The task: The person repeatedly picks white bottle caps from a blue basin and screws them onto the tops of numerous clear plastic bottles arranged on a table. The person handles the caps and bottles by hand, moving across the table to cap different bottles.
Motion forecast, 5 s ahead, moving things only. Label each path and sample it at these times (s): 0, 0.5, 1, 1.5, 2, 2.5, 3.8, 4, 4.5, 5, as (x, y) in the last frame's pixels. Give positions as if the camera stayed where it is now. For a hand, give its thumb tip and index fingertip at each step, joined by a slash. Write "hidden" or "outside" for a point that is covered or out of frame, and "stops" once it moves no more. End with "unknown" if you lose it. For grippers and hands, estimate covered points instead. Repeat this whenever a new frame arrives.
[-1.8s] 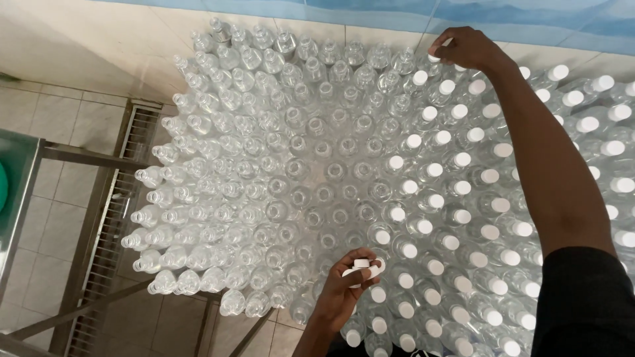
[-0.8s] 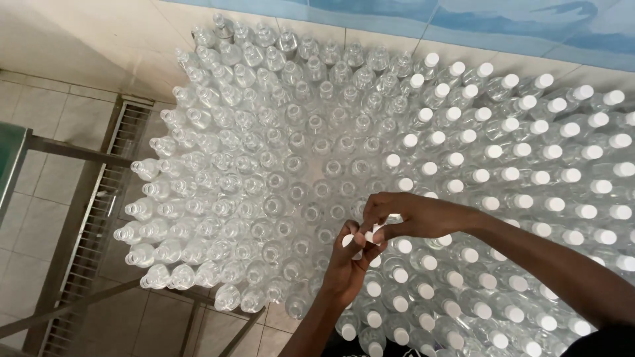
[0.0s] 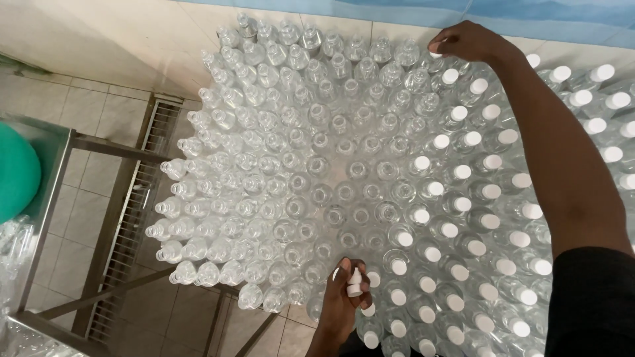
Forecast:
handful of white bottle caps: (354, 284) (367, 263) (380, 248) (356, 276) (357, 268) (380, 271) (358, 270) (355, 266) (360, 278) (337, 292)
white bottle cap: hidden hidden (382, 230) (432, 94) (433, 97) stops
white bottle cap: hidden hidden hidden hidden hidden (377, 255) (426, 71) stops
white bottle cap: hidden hidden hidden hidden hidden hidden (366, 259) (365, 258) (415, 141) (422, 117)
left hand: (345, 261)/(363, 271) (392, 252)/(378, 258) (414, 250)/(386, 245) (353, 263)/(365, 248) (359, 251)/(359, 252) (370, 245)/(386, 241) (356, 260)/(364, 245) (359, 259)/(356, 253) (361, 262)/(364, 264) (342, 288)/(334, 269)
right hand: (430, 47)/(430, 49) (411, 67)/(415, 56) (383, 243)/(376, 219) (426, 87)/(429, 87) (430, 89)/(430, 89) (382, 260)/(369, 243) (417, 65)/(424, 61) (391, 155)/(385, 153) (411, 153)/(407, 137) (420, 115)/(419, 112)

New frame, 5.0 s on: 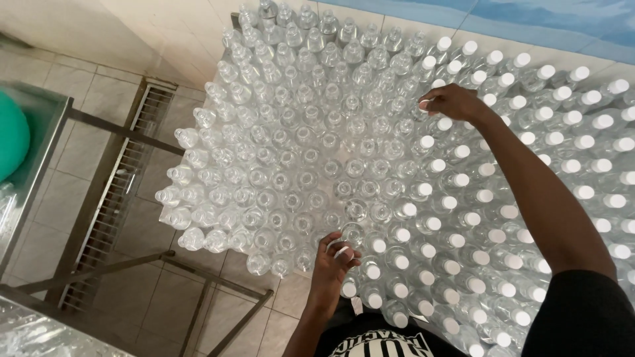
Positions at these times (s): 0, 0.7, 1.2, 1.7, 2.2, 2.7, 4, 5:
left hand: (349, 248)/(340, 234) (380, 233)/(367, 212) (319, 248)/(327, 242) (289, 259)/(300, 256) (313, 258)/(323, 259) (458, 297)/(461, 294) outside outside
right hand: (423, 102)/(421, 100) (375, 239)/(360, 229) (403, 87)/(408, 76) (410, 73)/(409, 76) (411, 88)/(420, 71) outside outside outside

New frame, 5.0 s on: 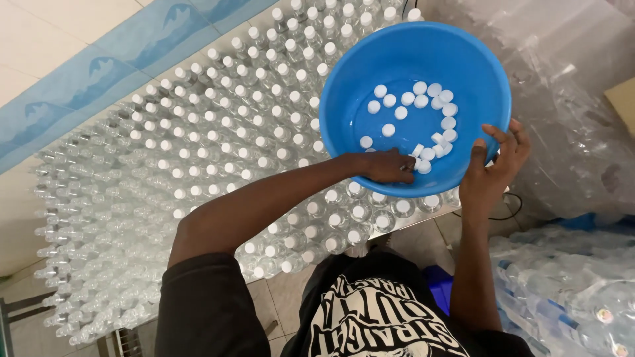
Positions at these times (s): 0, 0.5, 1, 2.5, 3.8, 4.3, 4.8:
blue plastic basin: (416, 109) (410, 108) (372, 128) hidden hidden hidden hidden
handful of white bottle caps: (411, 163) (409, 133) (314, 172) (147, 354) (118, 347) (123, 338) (131, 330)
white bottle cap: hidden hidden (330, 177) (161, 293) (143, 300) stops
white bottle cap: hidden hidden hidden hidden (162, 274) (168, 269) (144, 281)
left hand: (414, 181)/(404, 179) (423, 116)/(415, 128) (301, 150)/(328, 164) (140, 346)/(145, 336) (105, 334)/(127, 316) (112, 327)/(129, 317) (120, 313)/(136, 309)
right hand: (484, 139)/(487, 128) (480, 135)/(489, 125) (324, 185)/(327, 160) (150, 298)/(156, 293) (155, 284)/(160, 270) (165, 275)/(165, 267) (144, 276)/(143, 266)

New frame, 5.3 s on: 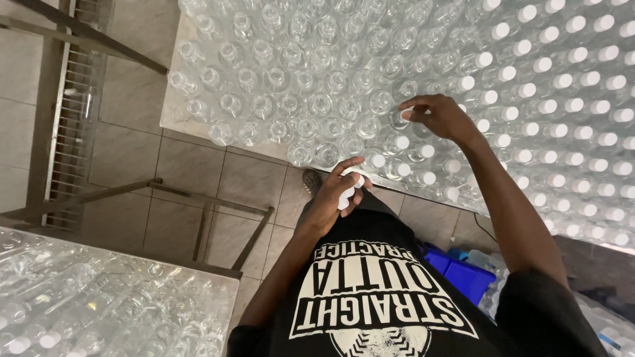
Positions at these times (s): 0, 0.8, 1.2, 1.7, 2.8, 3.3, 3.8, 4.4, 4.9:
handful of white bottle caps: (349, 189) (371, 175) (352, 168) (382, 146) (352, 154) hidden hidden hidden hidden
white bottle cap: hidden (432, 100) (437, 88) (432, 86) hidden (436, 89) stops
white bottle cap: hidden hidden hidden (389, 133) (402, 85) (407, 86) stops
white bottle cap: hidden hidden hidden hidden hidden (398, 133) (427, 63) stops
left hand: (356, 177)/(364, 161) (382, 146)/(391, 137) (353, 149)/(368, 135) (394, 137)/(390, 124) (352, 159)/(356, 129) (402, 140)/(401, 102) (380, 142)/(350, 101) (346, 167)/(328, 141) (348, 163)/(337, 139)
right hand: (403, 118)/(399, 109) (419, 119)/(422, 94) (427, 95)/(431, 84) (427, 88)/(427, 84) (401, 83)/(398, 80) (400, 128)/(395, 109) (414, 56)/(415, 49) (413, 96)/(417, 80) (419, 65)/(422, 57)

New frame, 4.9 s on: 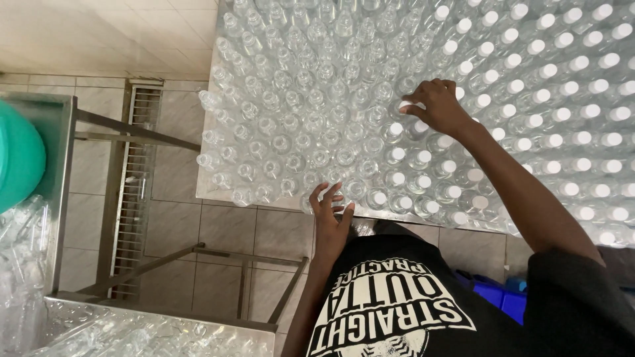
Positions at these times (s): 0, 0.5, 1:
white bottle cap: (406, 105) (404, 104) (420, 107)
left hand: (352, 205)/(340, 185) (345, 205)/(335, 186) (409, 201)/(403, 179)
right hand: (404, 110)/(405, 102) (403, 100)/(400, 99) (446, 127)/(447, 102)

